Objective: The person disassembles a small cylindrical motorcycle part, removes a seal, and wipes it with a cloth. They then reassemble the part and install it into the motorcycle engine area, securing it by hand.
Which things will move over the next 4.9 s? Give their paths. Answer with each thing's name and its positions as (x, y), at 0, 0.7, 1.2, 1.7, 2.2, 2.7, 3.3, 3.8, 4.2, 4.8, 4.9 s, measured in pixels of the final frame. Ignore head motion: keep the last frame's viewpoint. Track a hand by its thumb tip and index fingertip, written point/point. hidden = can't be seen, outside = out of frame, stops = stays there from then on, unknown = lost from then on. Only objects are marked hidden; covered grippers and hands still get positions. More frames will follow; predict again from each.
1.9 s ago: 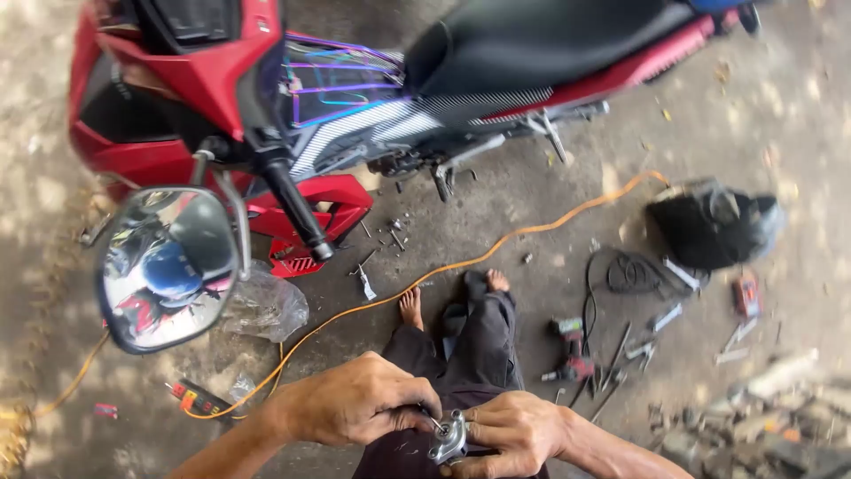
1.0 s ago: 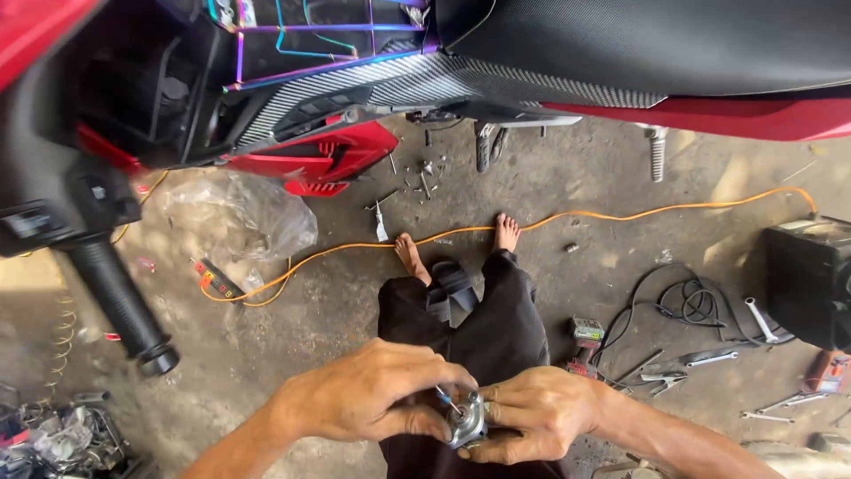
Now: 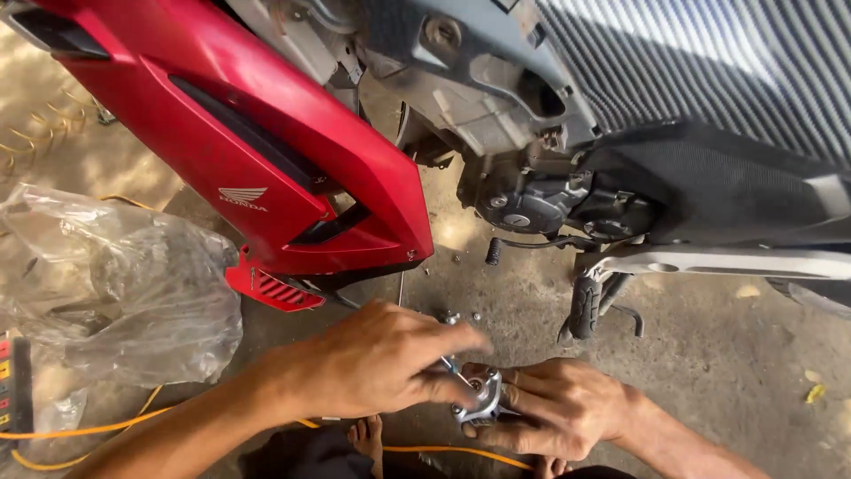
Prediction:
silver cylindrical chain tensioner: (480, 395) (429, 448) (400, 454) outside outside outside outside outside outside (458, 432) (475, 412)
small black and blue screwdriver: (448, 363) (404, 419) (374, 422) outside outside outside outside outside outside (420, 404) (420, 392)
left hand: (473, 407)/(482, 348) (413, 421)/(380, 414) (369, 434)/(385, 418) outside/(376, 475) outside outside outside outside outside (436, 394)/(415, 387) (444, 420)/(449, 398)
right hand: (506, 464)/(480, 424) outside/(426, 467) outside outside outside outside outside outside outside outside/(463, 453) (485, 448)/(495, 439)

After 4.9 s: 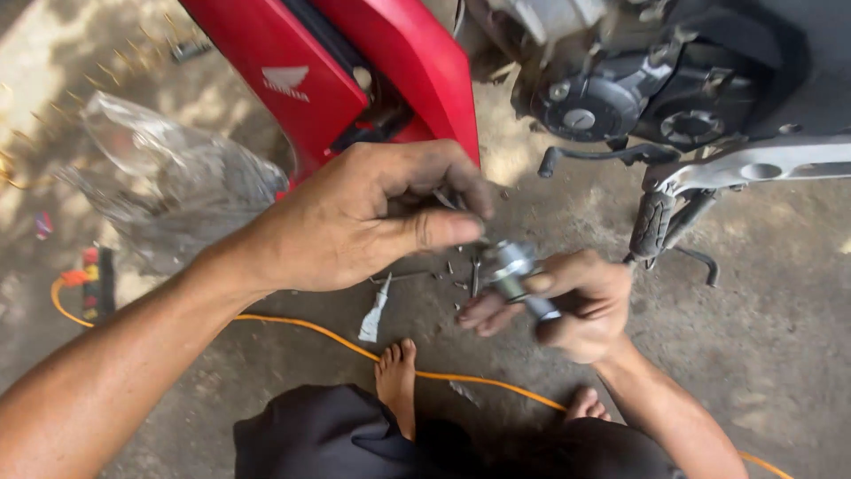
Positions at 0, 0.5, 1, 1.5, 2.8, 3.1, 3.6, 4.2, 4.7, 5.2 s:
silver cylindrical chain tensioner: (513, 273) (570, 300) (521, 293) (518, 298) (517, 301) (530, 294) (570, 303) (550, 305) (524, 302) (522, 303)
small black and blue screwdriver: (452, 208) (480, 277) (447, 281) (460, 292) (460, 294) (460, 282) (479, 284) (463, 283) (467, 280) (470, 290)
left hand: (476, 235)/(485, 224) (489, 296)/(473, 267) (446, 282)/(447, 281) (471, 300)/(434, 289) (469, 311)/(455, 290) (472, 308)/(486, 272) (497, 319)/(494, 268) (471, 305)/(480, 283) (488, 305)/(481, 277) (484, 310)/(484, 293)
right hand: (521, 321)/(534, 289) (636, 310)/(604, 278) (572, 297)/(534, 282) (570, 299)/(534, 285) (572, 305)/(537, 290) (583, 298)/(549, 290) (623, 307)/(589, 282) (606, 308)/(578, 291) (576, 314)/(545, 299) (574, 314)/(543, 297)

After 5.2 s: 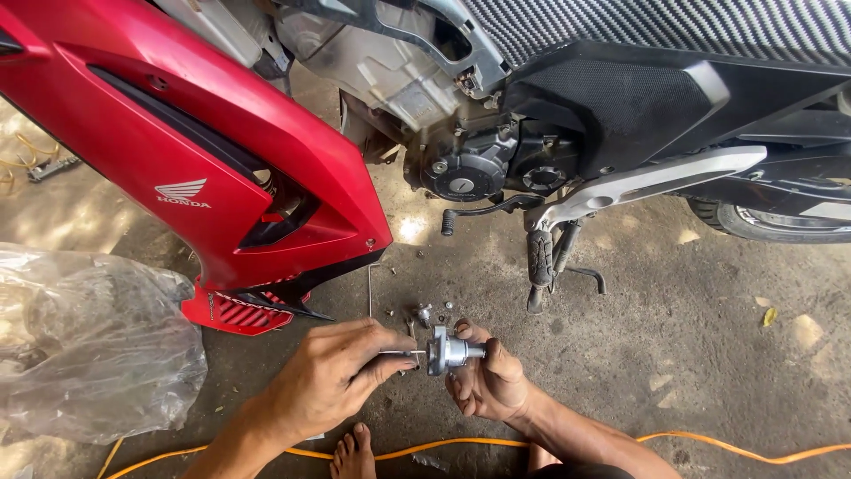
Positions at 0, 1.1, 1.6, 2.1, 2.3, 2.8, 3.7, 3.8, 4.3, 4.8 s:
silver cylindrical chain tensioner: (449, 351) (476, 358) (525, 371) (516, 362) (513, 359) (453, 370) (452, 375) (453, 376) (450, 380) (448, 387)
small black and blue screwdriver: (395, 353) (394, 371) hidden hidden hidden (381, 368) (385, 377) (394, 379) (395, 383) (388, 385)
left hand: (411, 367)/(408, 351) (418, 384)/(429, 375) (499, 421)/(465, 401) (488, 399)/(457, 407) (433, 371)/(420, 419) (395, 381)/(404, 358) (408, 386)/(410, 381) (404, 375)/(413, 383) (414, 395)/(401, 384) (412, 388)/(405, 407)
right hand: (495, 347)/(466, 340) (522, 346)/(495, 339) (552, 416)/(521, 344) unknown

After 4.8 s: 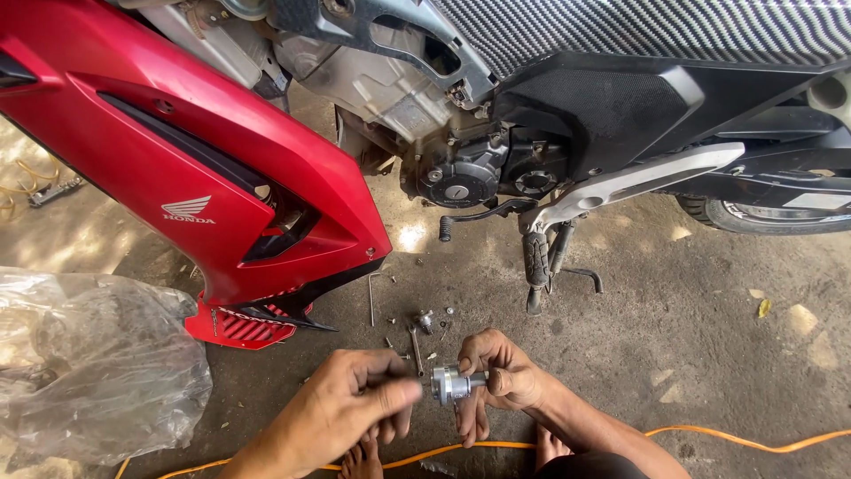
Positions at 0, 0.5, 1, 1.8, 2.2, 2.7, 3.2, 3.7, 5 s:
silver cylindrical chain tensioner: (453, 386) (453, 385) (453, 386) (449, 378) (440, 351) (453, 308) (458, 284) (460, 284) (484, 281)
small black and blue screwdriver: (395, 385) (402, 386) (396, 389) (394, 371) (380, 360) (402, 339) (442, 310) (436, 314) (461, 306)
left hand: (418, 387)/(412, 406) (413, 378)/(418, 417) (415, 402)/(421, 386) (411, 383)/(402, 373) (404, 369)/(401, 358) (426, 335)/(423, 327) (450, 320)/(444, 308) (446, 321)/(442, 306) (469, 320)/(467, 302)
right hand: (497, 384)/(467, 375) (504, 388)/(468, 378) (501, 385)/(469, 376) (496, 388)/(458, 369) (473, 364)/(440, 335) (473, 303)/(474, 266) (454, 314)/(468, 251) (446, 313)/(477, 244) (467, 307)/(495, 239)

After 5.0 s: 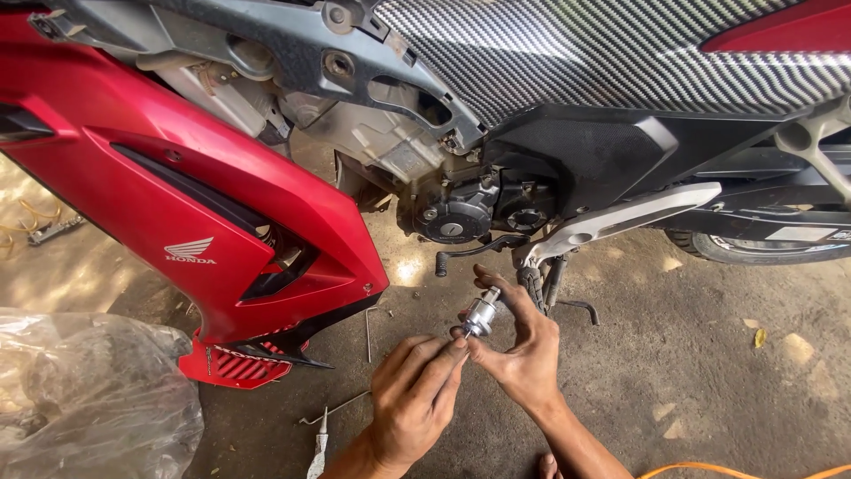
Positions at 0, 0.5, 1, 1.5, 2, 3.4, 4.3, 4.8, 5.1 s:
silver cylindrical chain tensioner: (480, 315) (479, 327) (476, 324) (479, 328) (480, 318) (443, 342) (437, 330) (443, 326) (460, 356)
small black and blue screwdriver: (459, 342) (453, 363) (446, 360) (453, 366) (450, 353) (425, 367) (413, 353) (392, 350) (382, 349)
left hand: (466, 355)/(464, 338) (450, 369)/(472, 384) (447, 372)/(453, 361) (448, 378)/(464, 393) (445, 365)/(438, 358) (409, 389)/(403, 389) (428, 356)/(419, 334) unknown
right hand: (464, 343)/(489, 274) (462, 346)/(503, 288) (462, 339)/(504, 286) (463, 348)/(498, 290) (465, 338)/(499, 284) (430, 368)/(451, 342) (433, 347)/(455, 311) (441, 346)/(441, 313) outside/(555, 461)

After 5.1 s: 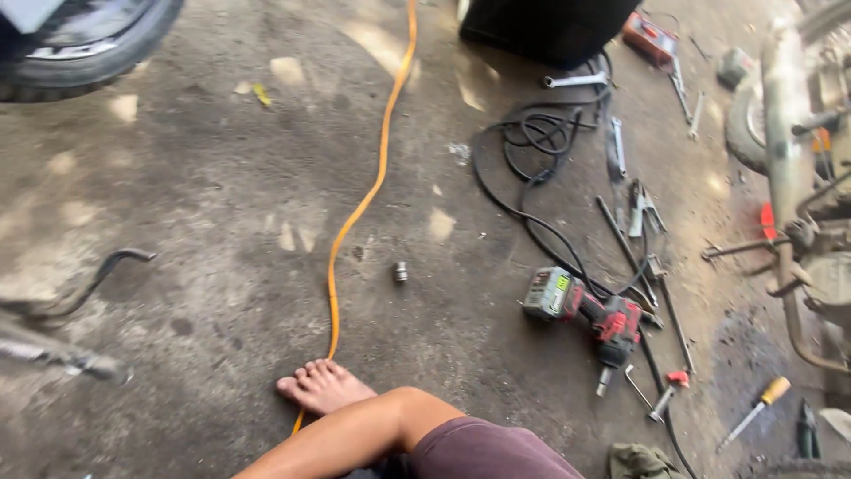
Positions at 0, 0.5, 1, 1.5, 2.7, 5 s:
silver cylindrical chain tensioner: outside (182, 452) (157, 474) outside outside hidden
right hand: (304, 389)/(284, 379) (191, 466)/(172, 439) outside outside outside unknown

